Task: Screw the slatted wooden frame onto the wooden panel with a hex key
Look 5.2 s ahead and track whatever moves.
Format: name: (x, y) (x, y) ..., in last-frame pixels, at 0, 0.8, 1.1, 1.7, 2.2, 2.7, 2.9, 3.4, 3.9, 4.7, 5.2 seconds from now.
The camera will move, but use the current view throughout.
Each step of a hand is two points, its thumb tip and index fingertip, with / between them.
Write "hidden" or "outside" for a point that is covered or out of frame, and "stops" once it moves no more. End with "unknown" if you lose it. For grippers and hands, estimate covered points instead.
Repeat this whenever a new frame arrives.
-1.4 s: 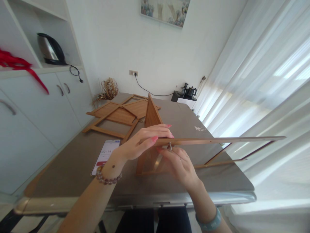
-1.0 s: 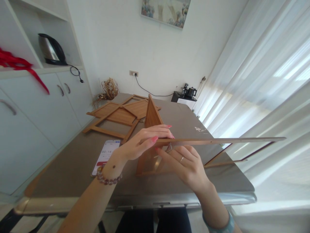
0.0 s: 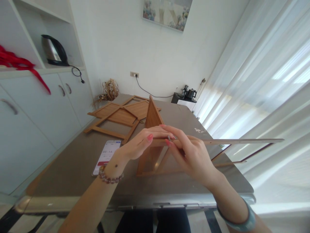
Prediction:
metal hex key: (170, 138) (171, 148) (171, 147) (169, 146) (170, 138) (174, 147) (174, 147) (171, 148) (171, 147) (175, 140) (174, 148)
left hand: (152, 137)/(174, 140) (154, 136)/(174, 143) (154, 137)/(173, 142) (155, 135)/(174, 141) (148, 135)/(171, 135) (152, 135)/(161, 136) (153, 135)/(158, 139) (157, 136)/(156, 141) (157, 135)/(157, 142) (153, 133)/(158, 141) (154, 133)/(162, 142)
right hand: (170, 141)/(164, 128) (170, 152)/(176, 153) (167, 149)/(174, 150) (168, 156)/(167, 155) (169, 145)/(170, 144) (174, 148)/(180, 139) (181, 149)/(180, 147) (167, 156)/(177, 145) (169, 157)/(167, 148) (171, 144)/(174, 128) (176, 146)/(185, 149)

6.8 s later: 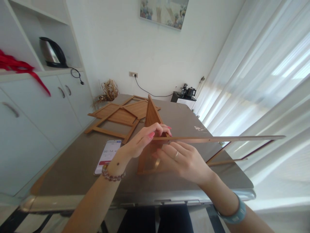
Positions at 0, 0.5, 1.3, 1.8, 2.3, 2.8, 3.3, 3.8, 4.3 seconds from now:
metal hex key: (168, 143) (167, 142) (173, 146) (169, 145) (169, 146) (170, 144) (171, 142) (176, 157) (178, 154)
left hand: (154, 132)/(160, 140) (154, 132)/(160, 140) (152, 132)/(156, 140) (154, 132)/(157, 140) (154, 133)/(157, 141) (158, 135)/(160, 140) (158, 135)/(159, 141) (158, 140)/(161, 140) (158, 142)/(164, 137)
right hand: (161, 154)/(162, 156) (158, 150)/(159, 149) (179, 147)/(179, 147) (163, 151)/(171, 160) (162, 158)/(161, 151) (169, 148)/(171, 144) (172, 147)/(175, 143) (180, 157)/(180, 154) (180, 156)/(178, 151)

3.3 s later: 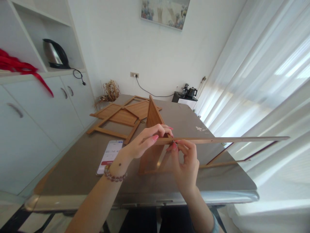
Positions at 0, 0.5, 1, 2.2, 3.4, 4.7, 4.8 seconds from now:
slatted wooden frame: (210, 150) (208, 151) (209, 151) (204, 148) stops
metal hex key: (173, 143) (178, 158) (180, 155) (174, 145) hidden hidden hidden
left hand: (160, 136)/(162, 141) (160, 140)/(163, 140) (160, 142)/(167, 138) (162, 143)/(167, 139) (162, 142)/(166, 140) (163, 142)/(179, 143) (164, 142)/(180, 143)
right hand: (174, 148)/(177, 143) (183, 158)/(182, 155) (182, 157)/(180, 152) (173, 144)/(176, 143) (166, 165)/(166, 165) (163, 175)/(161, 177) (164, 174)/(163, 178)

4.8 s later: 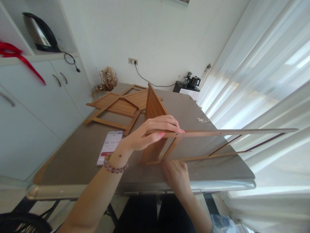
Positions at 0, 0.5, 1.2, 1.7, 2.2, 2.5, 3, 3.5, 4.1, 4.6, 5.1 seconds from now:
left hand: (168, 134)/(185, 136) (175, 138)/(192, 138) stops
right hand: (165, 165)/(163, 168) (167, 167)/(165, 168) (166, 166)/(165, 169) (166, 166)/(166, 169) (164, 166)/(167, 164) (164, 166)/(167, 163) (167, 170)/(168, 167) stops

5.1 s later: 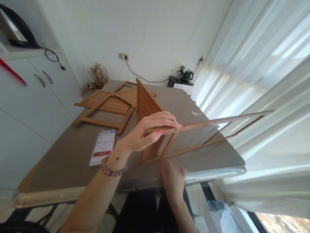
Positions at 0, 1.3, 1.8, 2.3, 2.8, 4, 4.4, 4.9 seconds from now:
slatted wooden frame: (204, 134) (204, 134) (204, 134) (204, 133) (204, 134) (217, 127) (225, 113) (221, 130)
wooden panel: (147, 111) (147, 111) (147, 112) (148, 111) (148, 111) (156, 105) (167, 99) (159, 108)
left hand: (166, 131)/(182, 131) (166, 131)/(183, 130) (166, 132)/(182, 130) (166, 132)/(182, 130) (164, 133)/(182, 129) (164, 134)/(182, 128) (175, 136)/(193, 125) (166, 134)/(183, 129)
right hand: (165, 164)/(163, 163) (162, 161)/(161, 164) (161, 163)/(162, 163) (162, 161)/(162, 162) (162, 161)/(161, 162) (161, 123)/(162, 123) (142, 112)/(143, 109) (160, 118)/(161, 119)

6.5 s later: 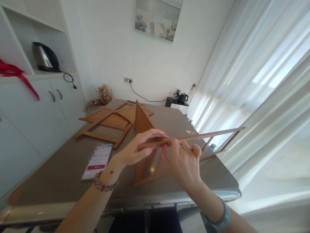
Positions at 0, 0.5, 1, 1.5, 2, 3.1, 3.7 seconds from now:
slatted wooden frame: (192, 150) (191, 151) (190, 152) (189, 151) (188, 150) (190, 151) (196, 141)
wooden panel: (143, 128) (143, 129) (139, 128) (138, 128) (138, 128) (141, 128) (151, 125)
small metal screw: (165, 144) (165, 144) (165, 144) (166, 144) (167, 143) (177, 159) hidden
left hand: (155, 150)/(165, 136) (156, 149)/(164, 136) (156, 149)/(166, 138) (157, 149)/(167, 139) (158, 151)/(168, 140) (156, 150)/(167, 142) (154, 151)/(167, 143)
right hand: (167, 145)/(170, 149) (166, 145)/(170, 150) (170, 148)/(172, 150) (169, 146)/(173, 145) (169, 146)/(172, 144) (180, 158)/(180, 165) (151, 131)/(153, 129)

